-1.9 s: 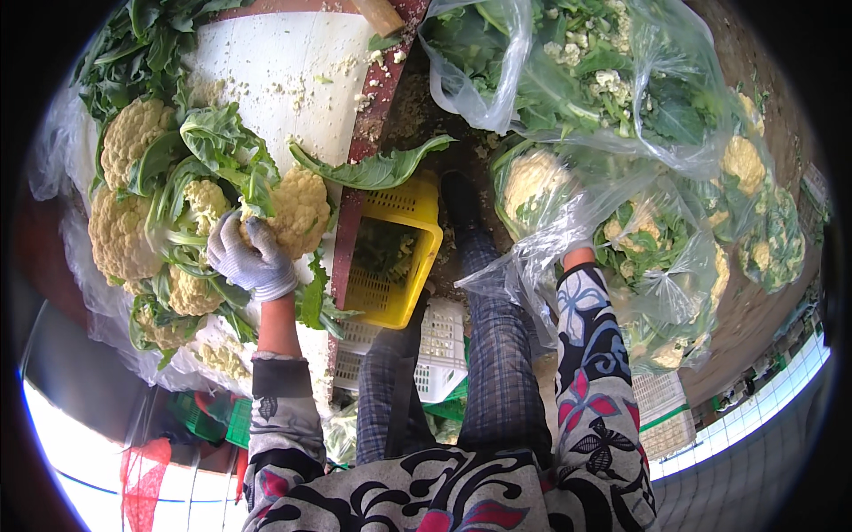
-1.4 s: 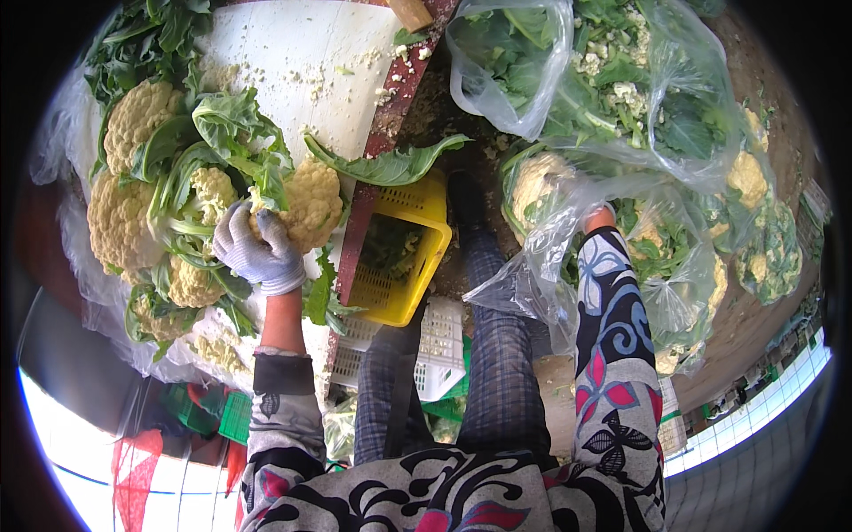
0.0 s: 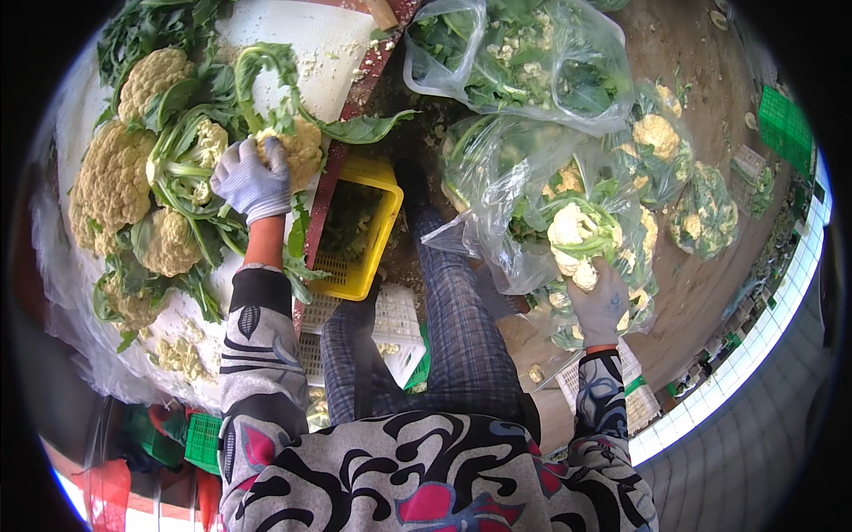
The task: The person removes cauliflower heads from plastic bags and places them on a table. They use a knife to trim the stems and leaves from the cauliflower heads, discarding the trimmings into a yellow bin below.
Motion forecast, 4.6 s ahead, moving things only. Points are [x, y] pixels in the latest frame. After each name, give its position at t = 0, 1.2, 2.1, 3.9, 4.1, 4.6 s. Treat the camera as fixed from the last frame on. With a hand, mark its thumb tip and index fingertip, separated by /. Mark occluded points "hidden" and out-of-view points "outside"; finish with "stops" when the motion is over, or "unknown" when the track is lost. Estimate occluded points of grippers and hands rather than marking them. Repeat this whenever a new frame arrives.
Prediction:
round yellowish cauliflower head: [294, 150] [248, 128] stops
small pale cauliflower head with leaves: [583, 239] [240, 307] [211, 292] [192, 288] stops
clear plastic bag of cauliflower: [532, 199] [532, 199] [532, 199] [530, 181] [537, 195] [541, 191]
left hand: [272, 141]/[253, 142] [250, 331]/[237, 295] [224, 303]/[216, 299] [307, 243]/[268, 238] [507, 214]/[514, 193] [494, 221]/[485, 211]
right hand: [575, 279]/[598, 259] [286, 308]/[281, 260] [237, 276]/[230, 241] [506, 164]/[514, 161] [520, 238]/[531, 237] [565, 203]/[582, 212]

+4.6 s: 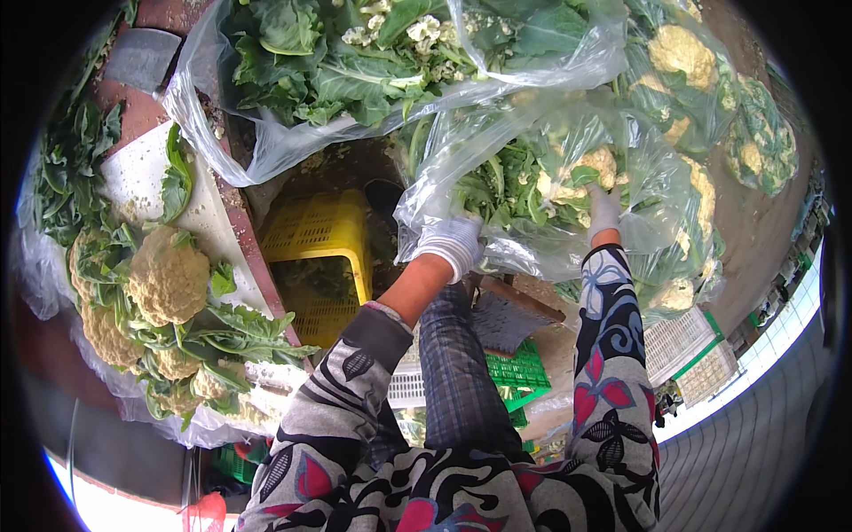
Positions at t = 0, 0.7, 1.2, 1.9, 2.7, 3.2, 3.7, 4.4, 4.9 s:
large cream cauliflower head: [586, 173] [570, 171] [536, 175] [542, 434] [222, 464] [225, 476] [181, 401] stops
small curved knife with wooden handle: [272, 391] [272, 391] [272, 391] [272, 391] [272, 391] [272, 391] [272, 391] [275, 375] [275, 352]
clear plastic bag of cauliflower: [539, 180] [522, 180] stops
left hand: [483, 241]/[472, 227] [521, 198]/[500, 176] [516, 168]/[492, 160] [558, 321]/[559, 256] [264, 443]/[227, 382] [246, 472]/[229, 439] [189, 382]/[188, 384] [289, 361]/[296, 363] [315, 349]/[311, 348]
right hand: [583, 178]/[612, 179] [602, 187]/[609, 197] [556, 177]/[569, 179] [555, 337]/[624, 325] [314, 418]/[273, 407] [281, 433]/[251, 437] [285, 370]/[261, 360] [417, 368]/[413, 350] [501, 356]/[510, 342]

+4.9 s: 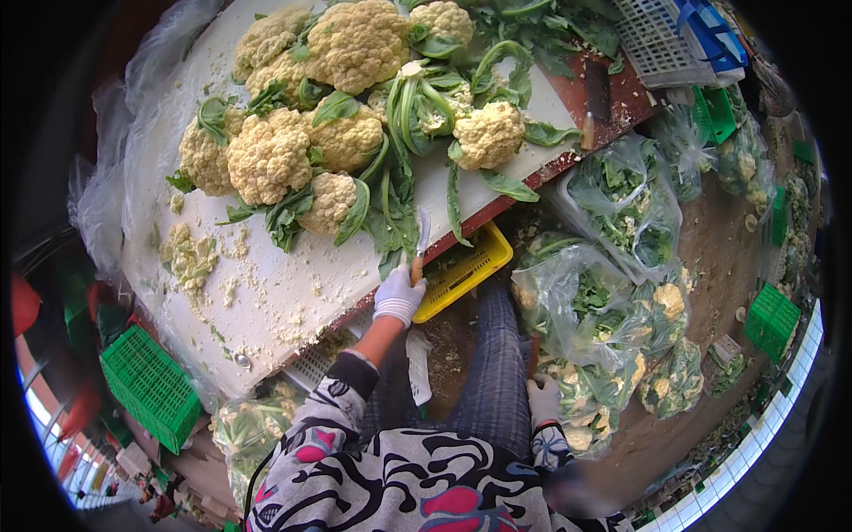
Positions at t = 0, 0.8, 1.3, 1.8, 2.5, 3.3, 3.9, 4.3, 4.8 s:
small curved knife with wooden handle: [421, 249] [432, 196] [432, 196] [432, 196] [432, 196] [432, 196] [432, 196] [432, 196] hidden
clear plastic bag of cauliflower: [579, 303] [579, 314] [565, 327] [591, 319] [584, 306] [592, 320] [612, 379] [599, 404] [435, 431]
left hand: [424, 281]/[408, 277] [537, 294]/[537, 249] [532, 319]/[526, 315] [559, 260]/[576, 250] [587, 278]/[581, 296] [579, 296]/[580, 306] [661, 387]/[635, 410] [568, 459]/[550, 475] outside
right hand: [529, 381]/[535, 377] [596, 353]/[615, 369] [599, 366]/[609, 372] [629, 379]/[624, 382] [613, 366]/[615, 368] [618, 420]/[620, 428] [596, 490]/[600, 488] [622, 502]/[621, 512] [644, 499]/[647, 510]

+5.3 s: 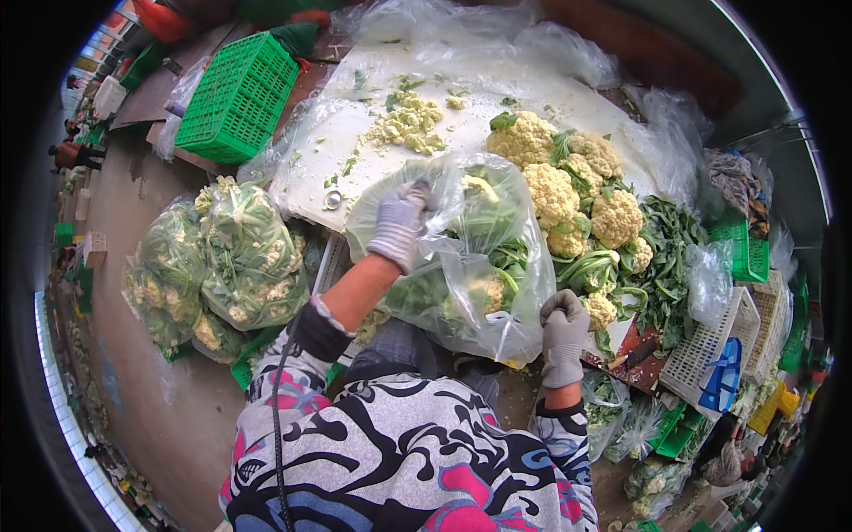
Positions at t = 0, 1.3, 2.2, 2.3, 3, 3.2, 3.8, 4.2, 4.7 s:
clear plastic bag of cauliflower: [455, 255] [447, 249] [448, 252] [450, 254] [445, 275] [442, 281] [430, 258] [460, 172] [476, 162]
left hand: [424, 181]/[431, 191] [365, 287]/[376, 290] outside [173, 465]/[158, 440] [352, 293]/[366, 294] [343, 298]/[357, 300] [317, 273]/[330, 274] [330, 105]/[342, 109] [368, 137]/[397, 132]
right hand: [553, 314]/[546, 312] [466, 253]/[469, 230] [443, 282]/[447, 271] [441, 296]/[449, 272] [511, 332]/[513, 334] [510, 343]/[509, 346] [500, 336]/[492, 336] [482, 262]/[465, 254] [482, 253]/[475, 257]

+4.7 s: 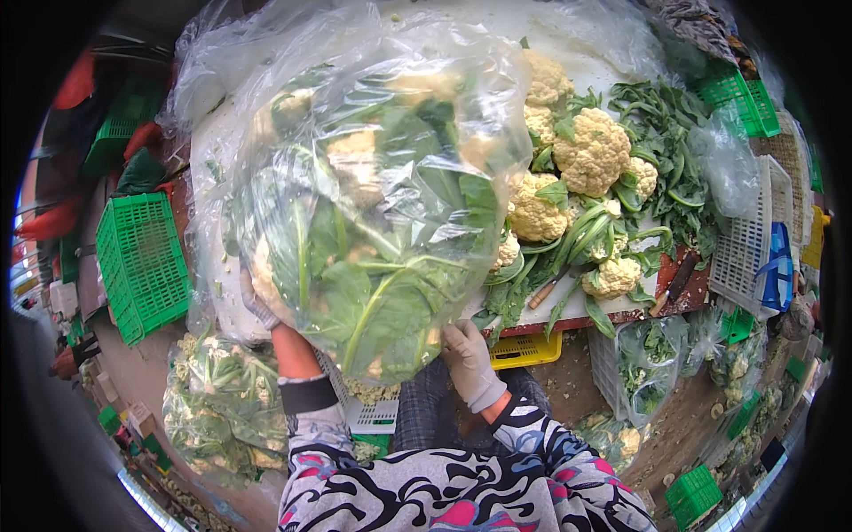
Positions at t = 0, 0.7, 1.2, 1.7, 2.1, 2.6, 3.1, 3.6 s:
round yellowish cauliflower head: [612, 277] [612, 277] [618, 275] [636, 201] [631, 207] stops
clear plastic bag of cauliflower: [373, 206] [395, 160] [372, 189] [425, 147] [408, 161] [394, 157] [363, 165] [380, 158]
left hand: [241, 271]/[263, 240] [282, 151]/[270, 146] [354, 311]/[341, 304] [387, 150]/[366, 143] [399, 161]/[358, 160] [458, 206]/[423, 185] [247, 239]/[264, 256] [271, 240]/[288, 244]
right hand: [446, 326]/[443, 327] [514, 231]/[505, 239] [579, 293]/[632, 288] [605, 209]/[654, 211] [577, 272]/[589, 261] [474, 230]/[501, 171] [489, 247]/[482, 225] [481, 242]/[483, 233]

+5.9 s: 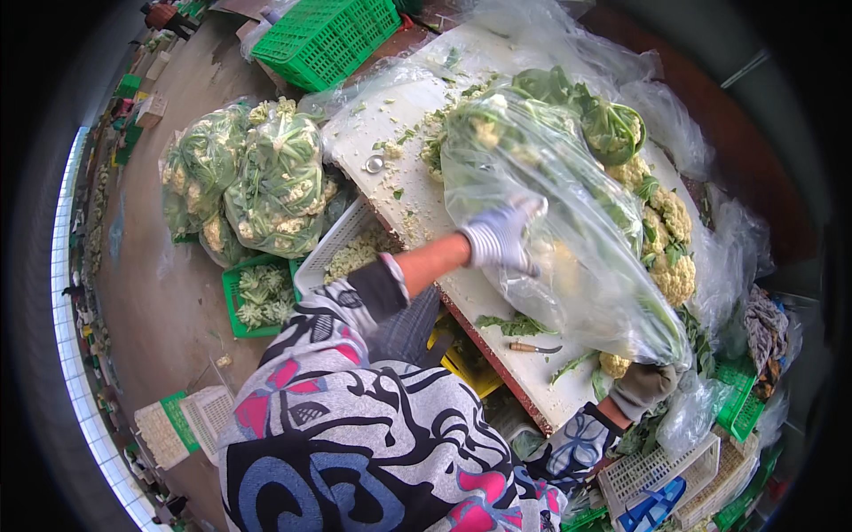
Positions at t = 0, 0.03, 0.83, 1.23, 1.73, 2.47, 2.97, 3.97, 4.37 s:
clear plastic bag of cauliflower: [559, 226] [543, 224] [689, 184] [661, 241] [774, 343] [523, 295] [519, 281] [669, 288] [777, 244]
left hand: [530, 271]/[535, 192] [532, 295]/[537, 216] unknown

